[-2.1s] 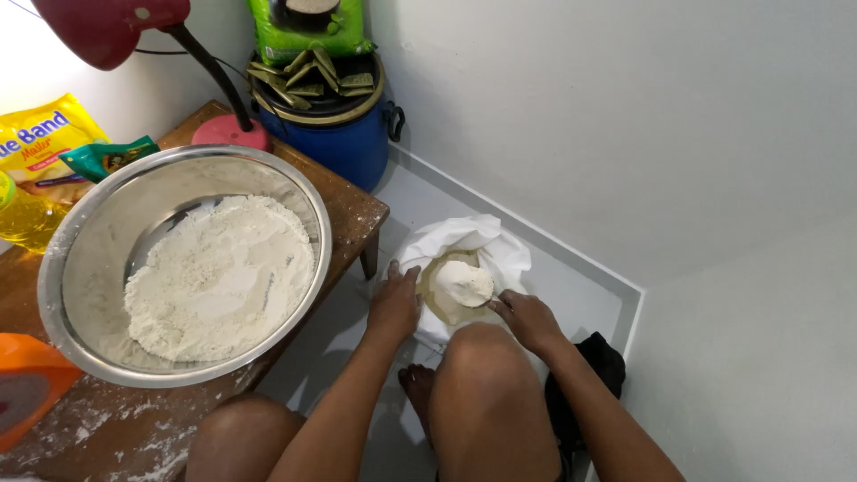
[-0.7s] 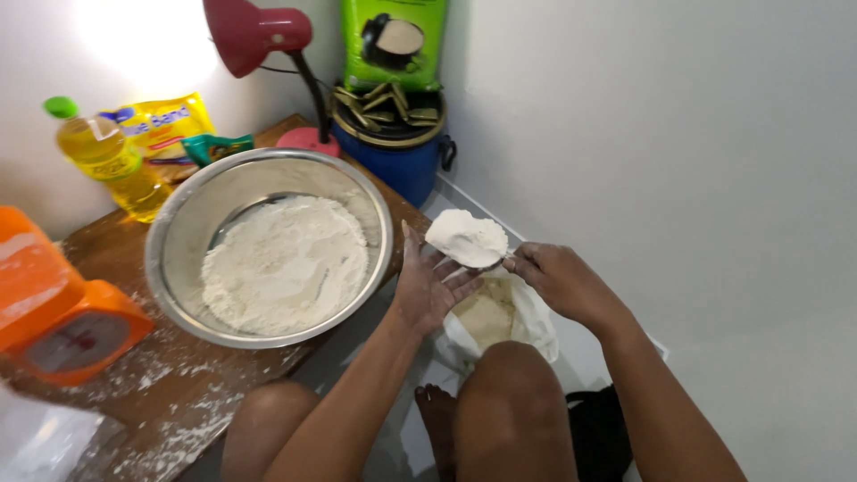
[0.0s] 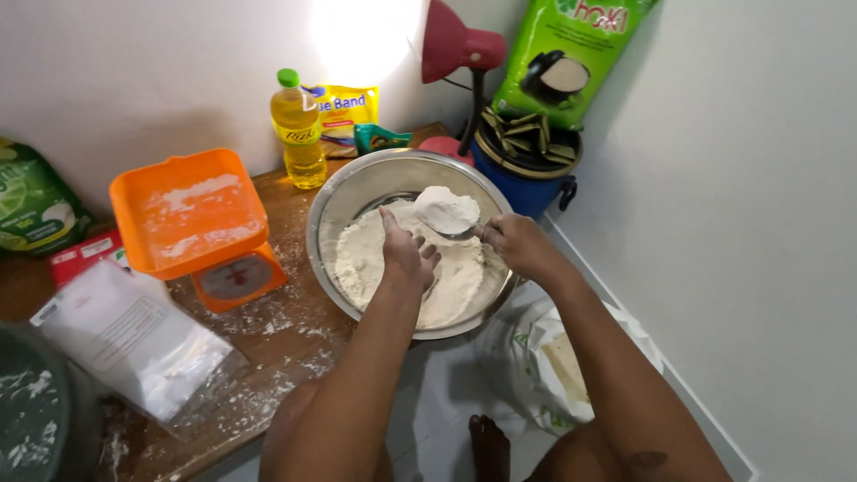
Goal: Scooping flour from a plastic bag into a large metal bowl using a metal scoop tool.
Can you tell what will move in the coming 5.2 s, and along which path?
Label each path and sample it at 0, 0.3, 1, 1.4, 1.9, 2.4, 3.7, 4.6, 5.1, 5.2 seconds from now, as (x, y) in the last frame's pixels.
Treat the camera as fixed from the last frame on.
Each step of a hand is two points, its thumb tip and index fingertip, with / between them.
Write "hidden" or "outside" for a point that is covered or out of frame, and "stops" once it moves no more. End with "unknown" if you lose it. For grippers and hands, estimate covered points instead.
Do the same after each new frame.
metal scoop: (451, 217) (426, 225) (414, 216) (516, 225) (616, 372) (574, 366) (559, 375) (618, 376) (635, 364) (633, 363)
white plastic flour bag: (562, 364) (562, 364) (562, 364) (562, 364) (562, 364) (582, 362) stops
left hand: (381, 208)/(408, 234) (355, 193)/(380, 219) (350, 180)/(376, 198) (460, 222)/(460, 222) (584, 369)/(568, 358) (572, 377)/(562, 339) (559, 372)/(567, 329) (579, 343)/(561, 325) (579, 321)/(589, 348) (578, 319)/(594, 347)
right hand: (482, 231)/(485, 245) (445, 235)/(456, 244) (452, 239)/(444, 226) (538, 254)/(538, 253) (636, 397)/(641, 398) (578, 388)/(575, 391) (560, 382)/(560, 382) (649, 407)/(639, 414) (675, 399)/(659, 403) (673, 399)/(657, 404)

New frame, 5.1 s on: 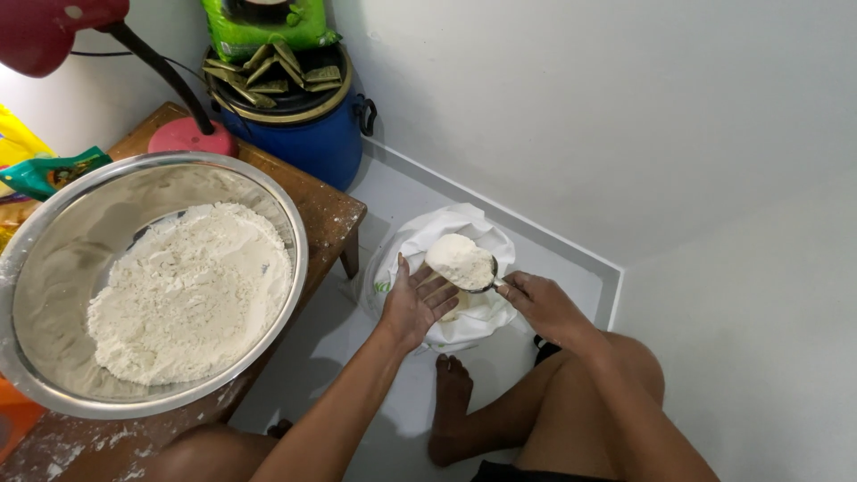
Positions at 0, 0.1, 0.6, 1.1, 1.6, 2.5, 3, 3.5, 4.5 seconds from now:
metal scoop: (465, 265) (462, 266) (375, 223) (194, 234) (156, 238) (461, 232) (451, 258) (443, 269) (425, 293)
left hand: (398, 254)/(430, 267) (396, 253)/(434, 264) (295, 210)/(356, 201) (75, 271)/(154, 264) outside/(92, 261) (403, 267)/(399, 258) (411, 298)/(395, 266) (400, 294)/(396, 262) (401, 291)/(393, 262)
right hand: (502, 281)/(500, 286) (499, 283)/(497, 288) (424, 237)/(431, 245) (229, 237)/(250, 233) (226, 245)/(205, 234) (503, 250)/(505, 244) (456, 274)/(460, 275) (437, 275)/(437, 277) (430, 300)/(434, 299)

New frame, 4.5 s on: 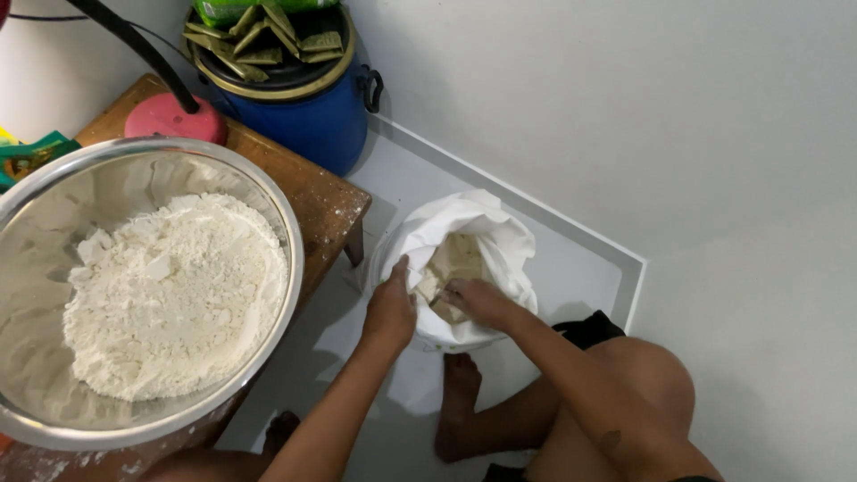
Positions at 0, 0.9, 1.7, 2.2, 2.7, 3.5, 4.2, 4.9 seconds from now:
metal scoop: (434, 289) (484, 278) (408, 225) (147, 233) (131, 230) (124, 235) (468, 219) (462, 280)
left hand: (408, 292)/(400, 259) (428, 266)/(419, 262) (322, 206)/(396, 204) (7, 261)/(116, 246) (7, 244)/(60, 244) (109, 231)/(76, 198) (403, 280)/(401, 258) (414, 317)/(395, 269)
right hand: (440, 297)/(443, 294) (518, 294)/(519, 295) (463, 240)/(466, 245) (189, 236)/(214, 232) (189, 248)/(186, 225) (178, 245)/(155, 242) (517, 247)/(520, 237) (482, 283)/(481, 288)

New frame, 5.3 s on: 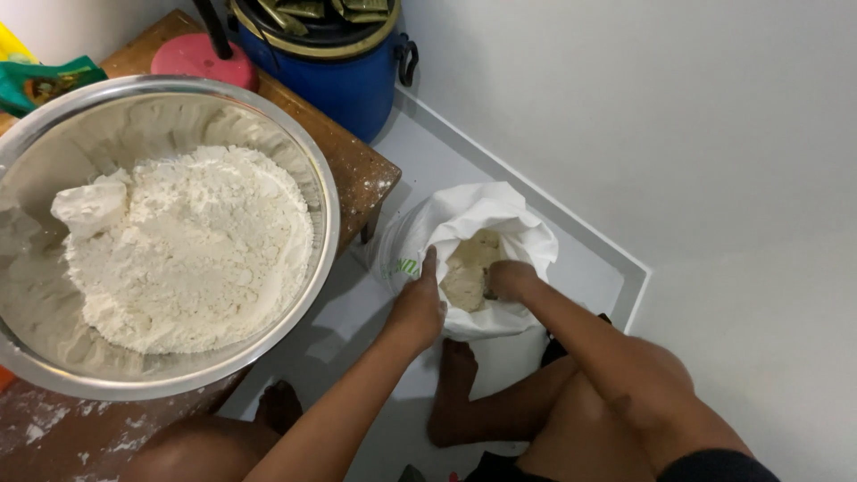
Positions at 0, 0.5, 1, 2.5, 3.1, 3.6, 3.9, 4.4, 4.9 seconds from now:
metal scoop: (471, 285) (450, 278) (446, 274) (520, 259) (520, 239) (309, 174) (217, 150) (164, 148) (298, 124)
left hand: (439, 303)/(429, 251) (440, 304)/(429, 251) (440, 270)/(410, 241) (456, 243)/(443, 250) (453, 212)/(490, 224) (218, 155)/(300, 151) (79, 176)/(179, 190) (60, 176)/(157, 185) (195, 156)/(236, 158)
right hand: (494, 287)/(501, 284) (452, 286)/(459, 281) (443, 278)/(449, 273) (560, 274)/(555, 278) (574, 258)/(563, 259) (379, 174)/(382, 192) (259, 155)/(277, 159) (236, 166)/(212, 140) (355, 154)/(363, 148)

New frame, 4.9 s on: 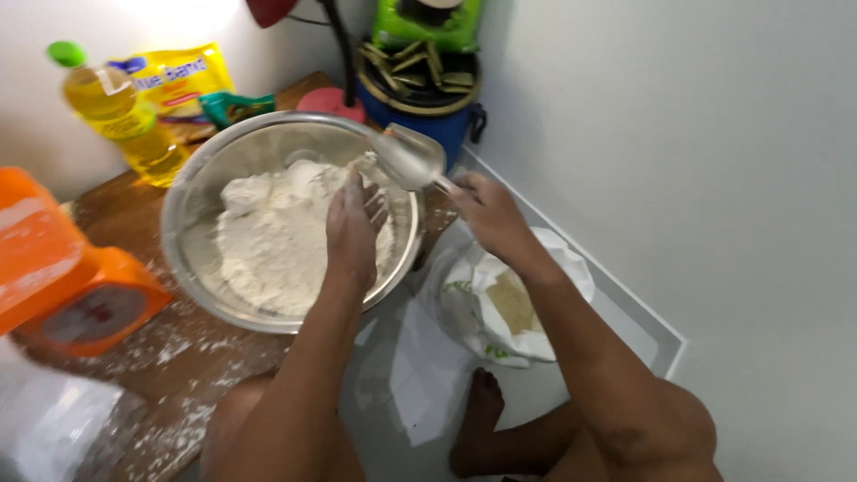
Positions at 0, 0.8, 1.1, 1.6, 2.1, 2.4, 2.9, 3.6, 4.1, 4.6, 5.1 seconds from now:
metal scoop: (411, 158) (528, 278) hidden hidden hidden hidden hidden (492, 301) (503, 299) (503, 302) (502, 307)
white plastic flour bag: (514, 300) (523, 292) (519, 292) (520, 288) (524, 294) (518, 291) (520, 289) (527, 289) (533, 290) (536, 292) (540, 293)
left hand: (349, 167)/(361, 176) (490, 303)/(484, 265) (485, 298)/(485, 264) (484, 294)/(486, 266) (483, 296)/(482, 277) (478, 291)/(485, 270) (481, 287)/(490, 260) (482, 286)/(488, 255) (492, 293)/(477, 258) (497, 297)/(484, 262) (489, 290)/(481, 258)
right hand: (451, 184)/(452, 183) (535, 303)/(536, 297) (523, 292)/(521, 287) (521, 304)/(520, 303) (550, 296)/(552, 297) (531, 294)/(533, 294) (530, 297)/(530, 294) (504, 310)/(509, 315) (521, 315)/(524, 324) (483, 315)/(488, 325) (516, 319)/(517, 324)

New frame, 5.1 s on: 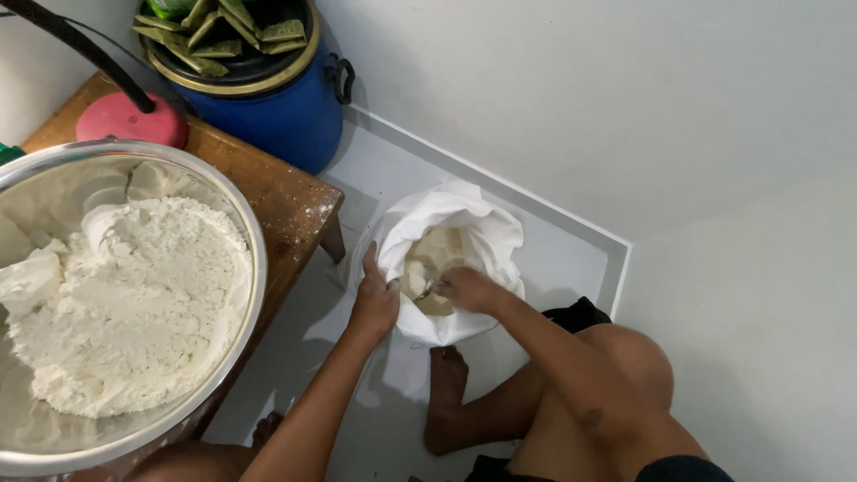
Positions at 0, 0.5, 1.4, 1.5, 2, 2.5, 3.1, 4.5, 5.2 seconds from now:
metal scoop: (422, 283) (435, 279) (421, 292) (420, 294) (443, 275) (469, 263) (456, 236) (102, 305) (278, 206)
left hand: (388, 281)/(373, 244) (393, 272)/(374, 266) (398, 275)/(382, 270) (388, 279)/(373, 273) (389, 278)/(365, 263) (400, 264)/(410, 273) (396, 220)/(436, 224) outside (63, 313)/(98, 268)
right hand: (437, 292)/(443, 293) (449, 292)/(457, 291) (418, 296)/(421, 299) (423, 296)/(426, 301) (476, 287)/(477, 295) (510, 276)/(505, 292) (516, 253)/(509, 272) (170, 313)/(169, 293) (340, 234)/(346, 235)

